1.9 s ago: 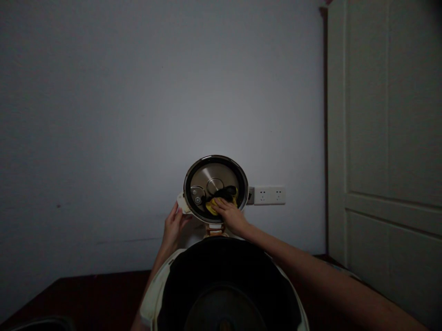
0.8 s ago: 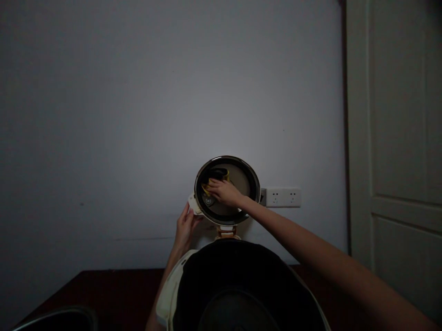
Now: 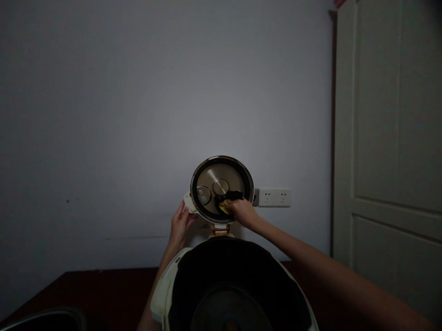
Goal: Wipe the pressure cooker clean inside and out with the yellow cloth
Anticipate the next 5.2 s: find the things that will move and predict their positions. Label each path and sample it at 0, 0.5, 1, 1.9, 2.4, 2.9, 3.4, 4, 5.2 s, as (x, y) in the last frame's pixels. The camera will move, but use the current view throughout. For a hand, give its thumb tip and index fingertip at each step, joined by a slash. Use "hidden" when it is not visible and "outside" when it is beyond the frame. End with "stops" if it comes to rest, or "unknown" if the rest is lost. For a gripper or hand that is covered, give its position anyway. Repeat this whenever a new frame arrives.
yellow cloth with black trim: (227, 203) (222, 201) (208, 180) (222, 190) (217, 173) (220, 205) (228, 197) (216, 182) (213, 192)
right hand: (231, 209)/(225, 208) (226, 204)/(220, 202) (208, 181)/(206, 178) (223, 188)/(220, 186) (222, 180)/(211, 174) (226, 211)/(220, 208) (228, 201)/(224, 199) (218, 186)/(214, 184) (216, 198)/(213, 190)

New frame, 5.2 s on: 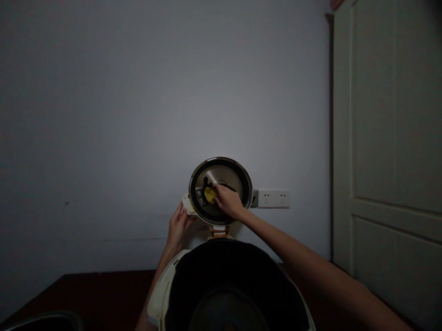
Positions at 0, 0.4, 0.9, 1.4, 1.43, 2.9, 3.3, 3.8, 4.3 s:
yellow cloth with black trim: (212, 193) (208, 201) (206, 200) (218, 194) (219, 195) (209, 182) (210, 181) (217, 198) (228, 185)
right hand: (215, 199)/(211, 191) (211, 203)/(208, 201) (209, 202)/(205, 200) (217, 203)/(209, 200) (218, 204)/(211, 201) (207, 184)/(204, 181) (212, 184)/(209, 181) (224, 199)/(220, 192) (236, 194)/(228, 185)

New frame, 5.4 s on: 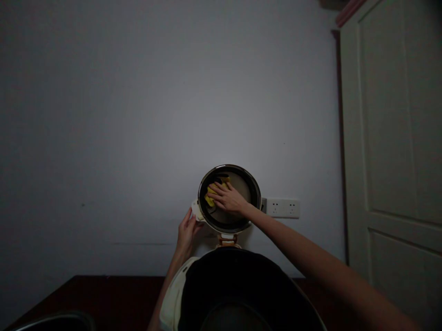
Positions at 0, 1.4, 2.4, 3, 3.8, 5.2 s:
yellow cloth with black trim: (215, 191) (209, 226) (211, 228) (215, 232) (234, 234) (259, 215)
right hand: (216, 203)/(208, 196) (217, 230)/(210, 226) (221, 235)/(214, 230) (226, 237)/(216, 229) (247, 236)/(236, 237) (262, 217)/(261, 219)

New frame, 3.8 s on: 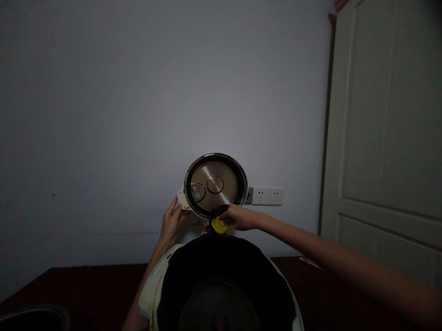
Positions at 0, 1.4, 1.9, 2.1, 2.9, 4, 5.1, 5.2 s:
yellow cloth with black trim: (220, 222) (245, 204) (240, 163) (252, 179) (228, 153) (241, 169) (210, 167) (206, 164)
right hand: (232, 224)/(221, 225) (248, 205)/(247, 207) (240, 176)/(241, 179) (242, 190)/(242, 193) (226, 163)/(227, 165) (242, 178)/(238, 177) (215, 165)/(213, 160) (209, 162)/(208, 157)

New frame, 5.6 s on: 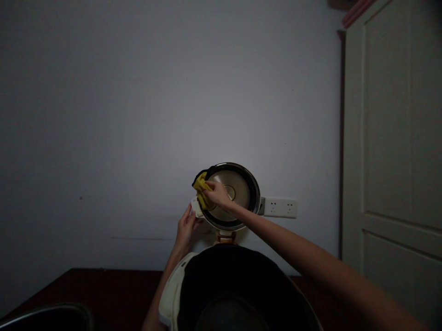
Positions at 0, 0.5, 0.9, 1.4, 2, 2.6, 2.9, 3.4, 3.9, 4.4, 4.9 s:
yellow cloth with black trim: (202, 188) (205, 209) (225, 230) (260, 194) (245, 232) (260, 234) (236, 205) (197, 211) (217, 200) (201, 204) (211, 195)
left hand: (196, 211)/(193, 203) (196, 211)/(192, 203) (197, 211)/(193, 203) (196, 211)/(192, 203) (196, 211)/(192, 203) (196, 211)/(192, 203) (196, 211)/(193, 203) (181, 209)/(193, 204) stops
right hand: (204, 192)/(198, 186) (213, 216)/(203, 213) (238, 230)/(229, 233) (260, 202)/(258, 205) (247, 228)/(236, 222) (261, 232)/(258, 233) (240, 200)/(235, 197) (205, 214)/(193, 208) (225, 202)/(211, 192) (206, 216)/(194, 211) (212, 207)/(201, 201)

